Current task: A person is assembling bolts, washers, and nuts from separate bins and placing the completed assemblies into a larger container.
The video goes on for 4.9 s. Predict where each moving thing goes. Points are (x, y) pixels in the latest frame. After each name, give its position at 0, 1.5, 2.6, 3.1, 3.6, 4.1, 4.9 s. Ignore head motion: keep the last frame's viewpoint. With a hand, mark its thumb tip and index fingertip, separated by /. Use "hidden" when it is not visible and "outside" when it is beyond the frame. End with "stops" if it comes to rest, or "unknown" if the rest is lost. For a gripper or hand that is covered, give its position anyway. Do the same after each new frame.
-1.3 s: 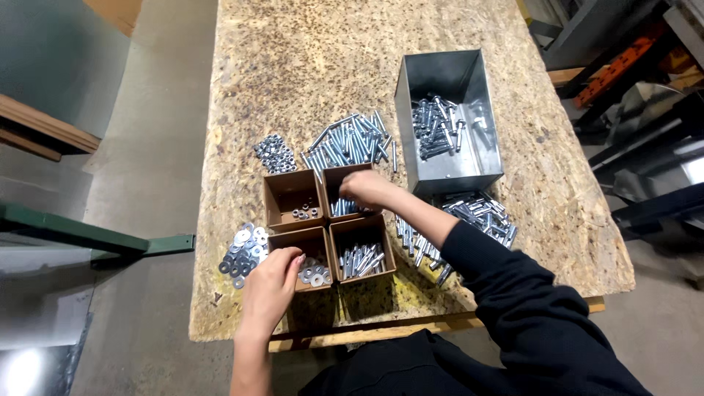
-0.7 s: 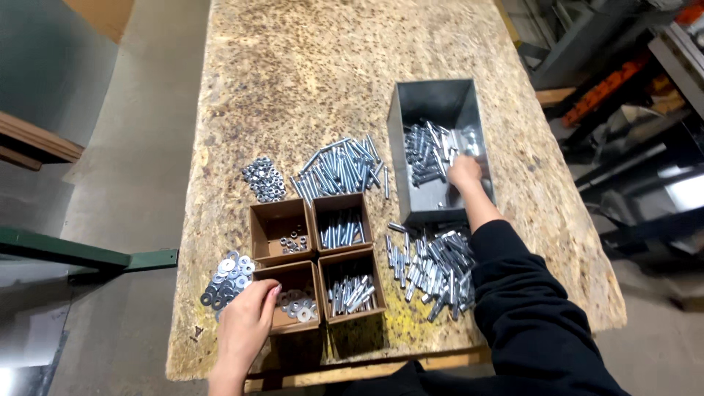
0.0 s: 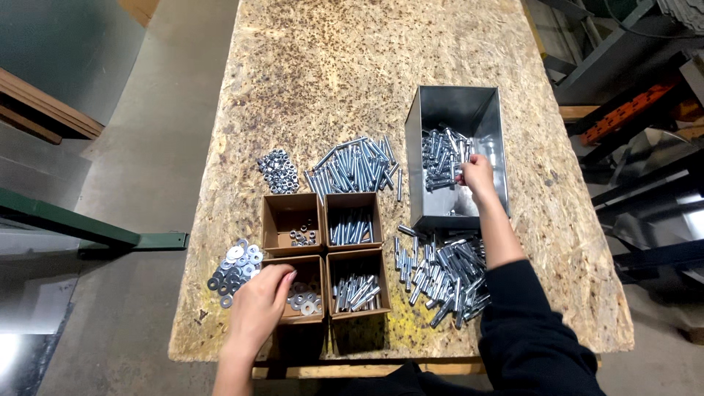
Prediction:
long steel bolt: (466, 157) (336, 284) (359, 244) (361, 268) (365, 284) (364, 283) (332, 297)
steel spacer sleeve: hidden (338, 285) (361, 245) (363, 269) (366, 285) (366, 284) (336, 296)
flat steel washer: hidden (329, 281) (354, 240) (354, 263) (358, 278) (357, 277) (324, 293)
small hex nut: hidden (323, 280) (295, 235) hidden hidden hidden hidden
left hand: (290, 277)/(292, 272) (314, 277)/(320, 266) (295, 240)/(302, 244) (308, 276)/(311, 275) (301, 280)/(302, 280) (298, 223)/(295, 220) (323, 306)/(329, 286)
right hand: (471, 173)/(471, 169) (345, 288)/(333, 279) (362, 253)/(355, 239) (365, 277)/(357, 263) (370, 289)/(362, 275) (371, 295)/(364, 279) (341, 303)/(331, 288)

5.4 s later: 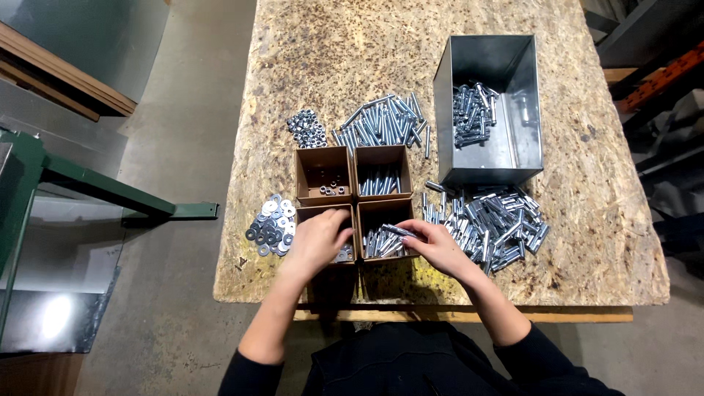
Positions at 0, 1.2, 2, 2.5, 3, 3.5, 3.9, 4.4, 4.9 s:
long steel bolt: (400, 231) (424, 204) hidden hidden hidden hidden hidden hidden hidden
long steel bolt: hidden hidden hidden hidden (485, 128) (502, 128) (500, 192) (380, 271) (379, 284)
steel spacer sleeve: hidden hidden hidden hidden hidden (502, 128) (499, 193) (382, 272) (381, 284)
flat steel washer: hidden hidden hidden hidden hidden (504, 115) (501, 180) (370, 268) (370, 281)
small hex nut: hidden hidden hidden hidden hidden (504, 112) (457, 165) (365, 267) (366, 281)
left hand: (347, 237)/(345, 226) (385, 231)/(386, 224) (341, 241)/(348, 234) (385, 224)/(391, 222) (405, 193)/(412, 195) (414, 197)/(420, 199) (409, 220)/(418, 214) (360, 271)/(363, 254) (364, 284)/(368, 278)
right hand: (405, 242)/(397, 228) (429, 213)/(422, 202) (385, 181)/(378, 181) (485, 138)/(492, 128) (483, 133)/(488, 132) (502, 137)/(502, 139) (494, 207)/(495, 196) (388, 272)/(377, 265) (390, 288)/(380, 278)

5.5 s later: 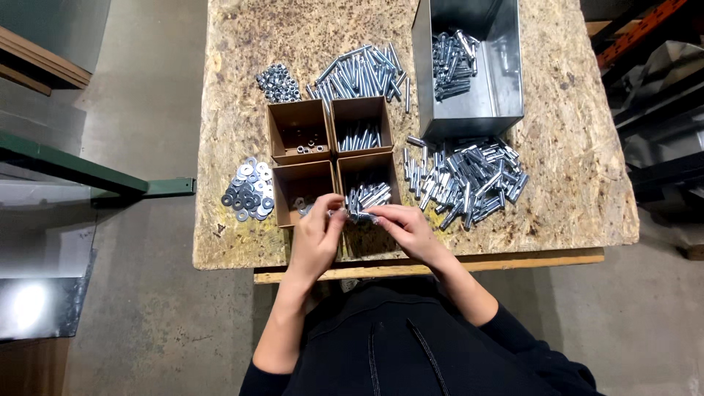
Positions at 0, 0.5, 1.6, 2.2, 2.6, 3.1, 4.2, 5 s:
long steel bolt: (362, 217) (362, 218) (360, 217) (355, 202) (335, 163) (346, 124) (343, 160) (378, 184)
steel spacer sleeve: (364, 218) (364, 218) (363, 217) (356, 202) (337, 164) (347, 125) (344, 161) (378, 184)
flat steel washer: (352, 215) (353, 217) (352, 214) (344, 200) (325, 161) (335, 119) hidden hidden
small hex nut: (347, 213) (349, 217) (348, 214) (340, 199) hidden hidden hidden hidden
left hand: (339, 208)/(346, 210) (346, 218)/(351, 208) (348, 219)/(349, 206) (339, 192)/(342, 198) (310, 147)/(311, 184) (318, 148)/(316, 152) (309, 167)/(310, 152) (372, 188)/(375, 173)
right hand: (376, 218)/(363, 210) (375, 220)/(362, 212) (371, 219)/(358, 209) (364, 205)/(353, 195) (341, 172)/(332, 159) (349, 133)/(340, 119) (349, 167)/(339, 154) (383, 191)/(375, 178)

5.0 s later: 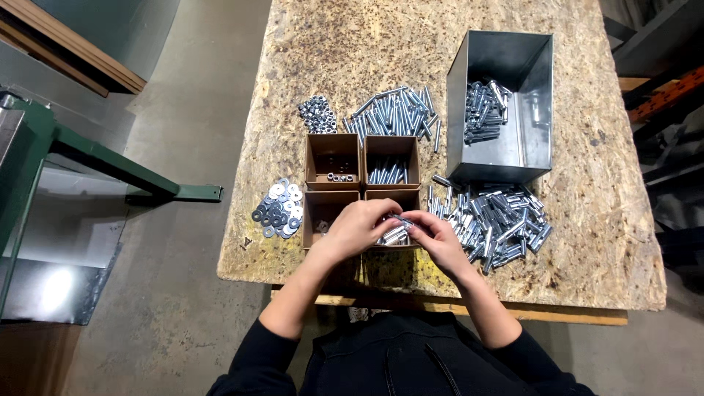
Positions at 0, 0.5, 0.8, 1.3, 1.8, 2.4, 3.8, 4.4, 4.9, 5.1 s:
long steel bolt: (403, 221) (456, 209) (448, 206) (398, 170) hidden hidden hidden hidden hidden hidden
long steel bolt: hidden hidden hidden hidden hidden hidden hidden (506, 138) (423, 181) (399, 196)
steel spacer sleeve: hidden hidden hidden hidden hidden hidden hidden (507, 139) (425, 182) (401, 196)
flat steel washer: hidden hidden hidden hidden hidden hidden hidden (499, 133) (416, 178) (390, 193)
small hex nut: hidden hidden hidden hidden hidden hidden hidden (497, 132) (411, 177) (387, 191)
left hand: (398, 224)/(402, 210) (383, 209)/(391, 204) (391, 219)/(396, 213) (356, 215)/(357, 212) (355, 197)/(357, 194) (379, 202)/(381, 201) (429, 175)/(434, 179) (427, 183)/(431, 185) (408, 192)/(412, 170) (381, 195)/(390, 182)
right hand: (407, 228)/(400, 214) (461, 214)/(455, 208) (456, 215)/(453, 206) (400, 172)/(394, 167) (388, 174)/(381, 179) (426, 175)/(417, 170) (483, 153)/(484, 146) (510, 146)/(514, 144) (433, 187)/(427, 183) (409, 199)/(396, 191)

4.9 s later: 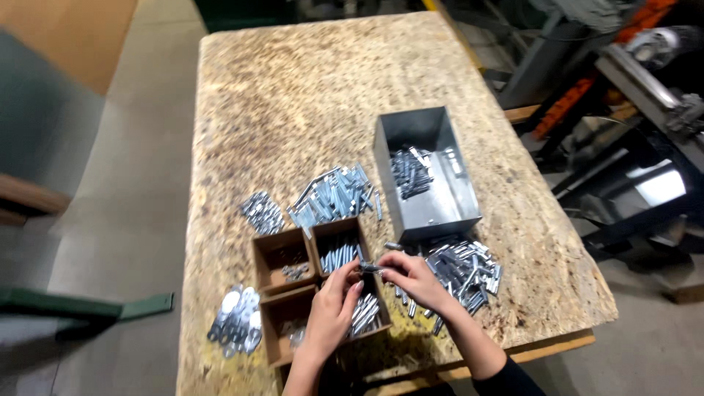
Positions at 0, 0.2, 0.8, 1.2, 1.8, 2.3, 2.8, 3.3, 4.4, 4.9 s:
long steel bolt: (371, 268) (351, 291) (323, 309) (336, 307) (320, 308) (324, 284) (325, 270) (343, 262) (340, 292) (362, 301)
steel spacer sleeve: (373, 268) (354, 290) (325, 308) (338, 307) (321, 307) (326, 285) (327, 270) (345, 262) (340, 292) (362, 301)
flat steel washer: (363, 267) (342, 290) (313, 309) (327, 308) (312, 308) (316, 283) (317, 267) (334, 259) (309, 303) hidden
small hex nut: (359, 267) (339, 289) (308, 309) (322, 308) (309, 307) (312, 282) (312, 264) hidden hidden hidden
left hand: (359, 285)/(357, 261) (334, 295)/(339, 279) (297, 306)/(303, 305) (317, 311)/(319, 303) (301, 291)/(303, 319) (311, 280)/(311, 279) (307, 263)/(313, 263) (302, 252)/(292, 258) (310, 307)/(310, 292) (312, 318)/(307, 313)
right hand: (382, 271)/(375, 267) (361, 292)/(347, 285) (335, 309)/(321, 306) (348, 307)/(334, 305) (331, 314)/(319, 304) (332, 290)/(321, 279) (332, 280)/(322, 267) (345, 269)/(334, 257) (349, 301)/(337, 288) (368, 307)/(357, 294)

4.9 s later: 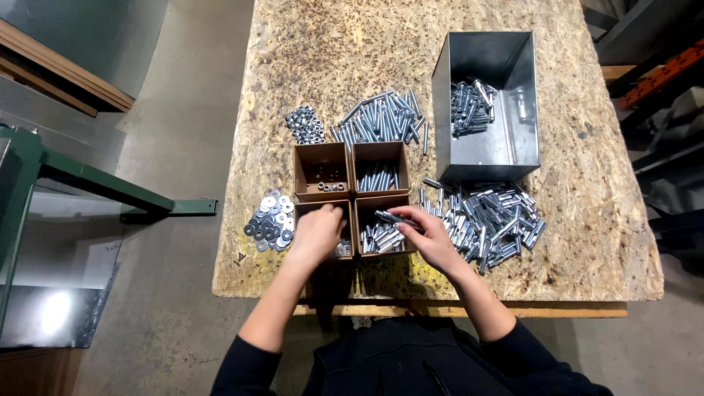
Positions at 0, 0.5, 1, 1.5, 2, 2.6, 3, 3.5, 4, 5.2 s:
long steel bolt: (393, 219) (401, 220) (441, 211) (403, 185) hidden hidden hidden hidden hidden hidden
steel spacer sleeve: (393, 219) (382, 208) hidden hidden hidden hidden hidden hidden hidden hidden
bolt assembly with sleeve, washer and nut: hidden hidden hidden hidden hidden hidden hidden (476, 113) (493, 128) (343, 222)
left hand: (341, 230)/(337, 225) (374, 205)/(377, 204) (390, 225)/(397, 224) (331, 213)/(340, 211) (324, 214)/(330, 209) (375, 199)/(381, 199) (375, 192)/(380, 196) (373, 195)/(377, 199) (371, 206)/(378, 204) (334, 213)/(331, 232)
right hand: (398, 226)/(389, 211) (407, 230)/(398, 219) (449, 219)/(444, 210) (410, 185)/(405, 176) (372, 180)/(376, 182) (475, 122)/(472, 122) (466, 114)/(478, 109) (472, 114)/(479, 116) (491, 138)/(492, 133) (354, 226)/(340, 220)

